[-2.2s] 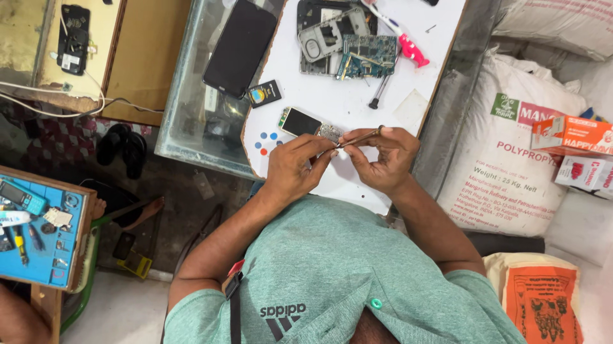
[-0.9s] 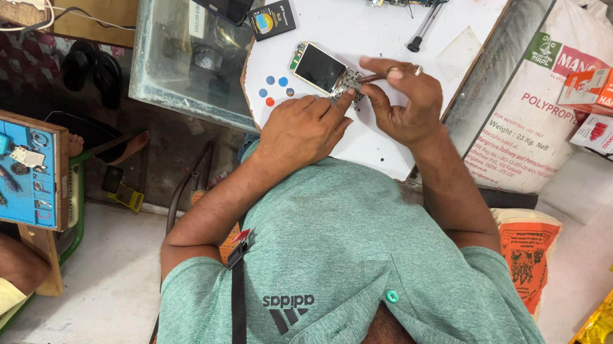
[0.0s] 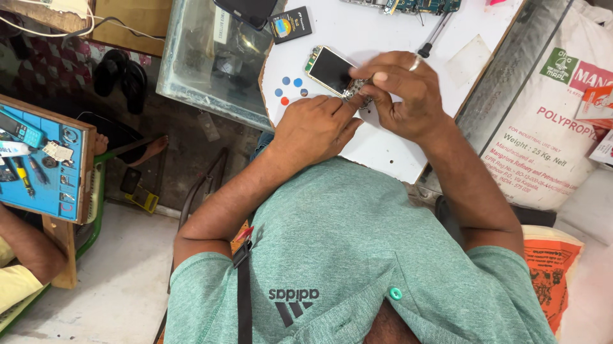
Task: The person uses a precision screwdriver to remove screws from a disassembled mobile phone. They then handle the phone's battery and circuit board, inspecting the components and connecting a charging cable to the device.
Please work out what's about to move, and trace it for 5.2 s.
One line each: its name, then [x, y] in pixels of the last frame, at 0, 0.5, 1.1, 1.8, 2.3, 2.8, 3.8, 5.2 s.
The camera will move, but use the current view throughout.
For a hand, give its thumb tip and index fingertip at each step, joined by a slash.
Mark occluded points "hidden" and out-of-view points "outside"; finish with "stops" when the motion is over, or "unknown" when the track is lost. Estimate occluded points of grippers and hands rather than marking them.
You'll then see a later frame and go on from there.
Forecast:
phone circuit board with screen: [339, 75] [339, 73] [339, 74] [345, 78] [340, 76] [321, 81] [321, 81] [374, 56]
copper precision screwdriver: [375, 78] [377, 72] [378, 71] [387, 76] [400, 67] [399, 35] [357, 24] [354, 33]
black phone battery: [290, 25] [290, 25] [290, 25] [290, 25] [290, 25] [290, 25] [273, 9] [286, 22]
left hand: [358, 125]/[361, 95] [358, 123]/[360, 94] [359, 123]/[360, 90] [363, 126]/[364, 96] [356, 119]/[361, 95] [279, 72]/[268, 44] [265, 32]/[268, 5] [280, 32]/outside
right hand: [352, 92]/[380, 75] [360, 89]/[391, 66] [363, 81]/[391, 64] [367, 78]/[397, 66] [380, 60]/[413, 47] [396, 33]/[396, 6] [370, 37]/[364, 12] [411, 72]/[402, 42]

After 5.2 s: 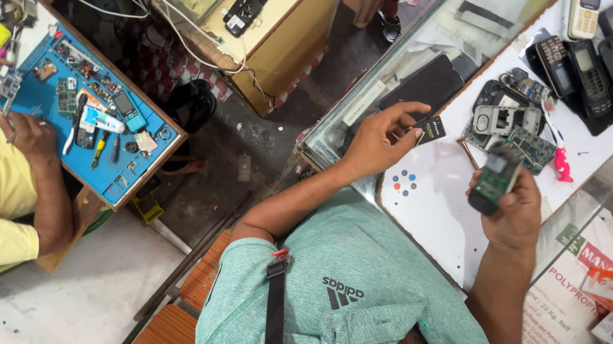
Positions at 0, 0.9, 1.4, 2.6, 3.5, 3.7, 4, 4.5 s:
phone circuit board with screen: [495, 179] [496, 170] [473, 171] [465, 146] [469, 137] [474, 138] [475, 144] [465, 129]
black phone battery: [428, 131] [451, 164] [444, 173] hidden hidden hidden hidden [502, 159]
left hand: [418, 135]/[425, 109] [447, 173]/[457, 163] [460, 188]/[453, 175] [441, 180]/[436, 162] [437, 166]/[439, 160] [440, 166]/[442, 162] [441, 170]/[445, 166] [430, 160]/[436, 151]
right hand: [511, 198]/[501, 173] [506, 172]/[501, 153] [474, 176]/[479, 160] [463, 170]/[460, 157] [447, 179]/[453, 160] [452, 175]/[454, 160] [459, 170]/[457, 164] [507, 167]/[517, 162]

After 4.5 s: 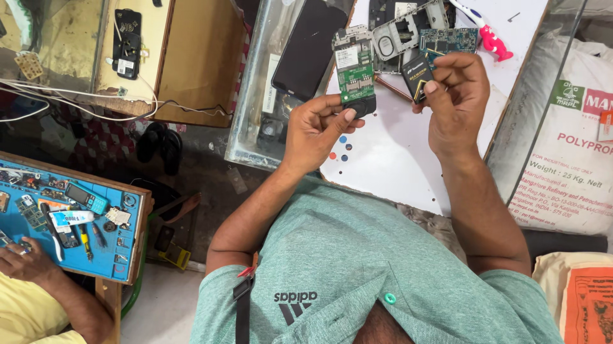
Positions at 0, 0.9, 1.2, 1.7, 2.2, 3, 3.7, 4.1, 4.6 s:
phone circuit board with screen: [355, 72] [361, 75] [366, 77] [380, 90] [385, 84] [383, 93] [386, 101] [387, 96] [386, 106]
black phone battery: [421, 75] [425, 83] [415, 95] [384, 94] [384, 93] [383, 92] [387, 99] [387, 95] [383, 107]
left hand: [350, 114]/[354, 100] [354, 119]/[358, 99] [361, 122]/[363, 102] [367, 128]/[371, 107] [377, 128]/[381, 106] [373, 132]/[378, 111] [370, 136]/[379, 115] [368, 131]/[373, 106] [373, 137]/[372, 85]
right hand: [429, 82]/[440, 68] [419, 91]/[430, 78] [409, 96]/[421, 86] [391, 102]/[399, 86] [393, 94]/[398, 81] [385, 107]/[389, 80] [384, 115]/[400, 84] [382, 111]/[400, 80] [378, 123]/[393, 93]

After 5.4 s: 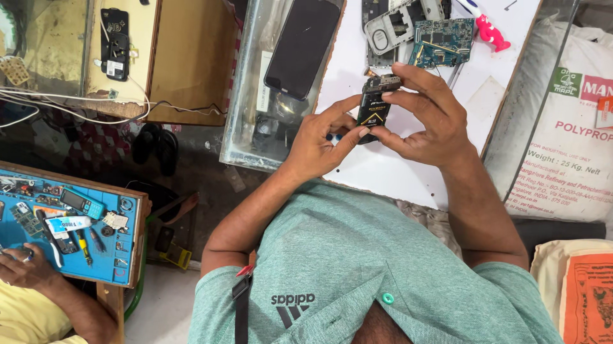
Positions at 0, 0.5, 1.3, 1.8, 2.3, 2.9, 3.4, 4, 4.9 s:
phone circuit board with screen: [376, 107] [376, 108] [376, 111] [376, 114] [375, 117] [375, 117] [380, 115] [375, 121] [455, 86]
black phone battery: [374, 109] [374, 112] [374, 117] [374, 119] [374, 123] [376, 120] [382, 116] [380, 120] hidden
left hand: [364, 131]/[364, 95] [364, 134]/[364, 96] [363, 137]/[365, 101] [363, 140]/[365, 103] [362, 141]/[365, 105] [364, 135]/[367, 104] [369, 132]/[376, 103] [375, 137]/[381, 100] [432, 169]/[436, 110]
right hand: [369, 127]/[386, 93] [368, 127]/[387, 99] [368, 125]/[383, 102] [368, 127]/[385, 105] [370, 131]/[391, 111] [364, 127]/[394, 81] [366, 123]/[400, 77] [379, 120]/[389, 82] [453, 109]/[479, 39]

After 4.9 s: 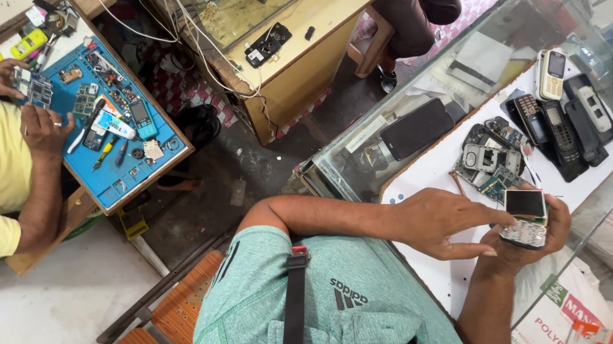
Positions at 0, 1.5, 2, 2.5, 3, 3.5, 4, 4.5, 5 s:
phone circuit board with screen: [525, 216] [479, 217] [472, 212] [470, 209] [465, 209] [449, 191] [445, 186] [446, 183] [458, 187]
left hand: [490, 259]/[517, 220] [463, 228]/[478, 220] [459, 227]/[474, 211] [460, 224]/[478, 195] [457, 223]/[474, 187] [437, 209]/[449, 165] [437, 203]/[450, 160] [438, 200]/[449, 157] [451, 205]/[466, 161]
right hand: [523, 227]/[550, 199] [465, 223]/[509, 198] [469, 228]/[503, 195] [468, 226]/[500, 190] [461, 224]/[492, 191] [462, 216]/[469, 192] [447, 208]/[448, 199] [444, 204]/[451, 200] [455, 206]/[461, 203]

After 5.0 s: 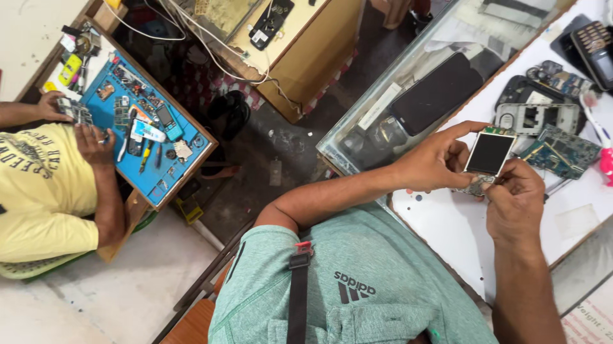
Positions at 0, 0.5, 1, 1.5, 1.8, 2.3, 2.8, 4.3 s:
phone circuit board with screen: [486, 161] [485, 163] [484, 163] [483, 165] [481, 166] [479, 167] [478, 166] [458, 155]
left hand: [475, 184]/[494, 131] [472, 185]/[491, 129] [473, 187]/[499, 123] [473, 188]/[497, 127] [468, 187]/[496, 130] [466, 186]/[493, 129] [464, 186]/[490, 128] [452, 174]/[472, 119]
right hand: [485, 183]/[491, 179] [484, 183]/[489, 180] [484, 184]/[488, 180] [482, 187]/[486, 183] [480, 188]/[487, 184] [478, 187]/[483, 186] [476, 188]/[482, 187] [455, 176]/[466, 177]

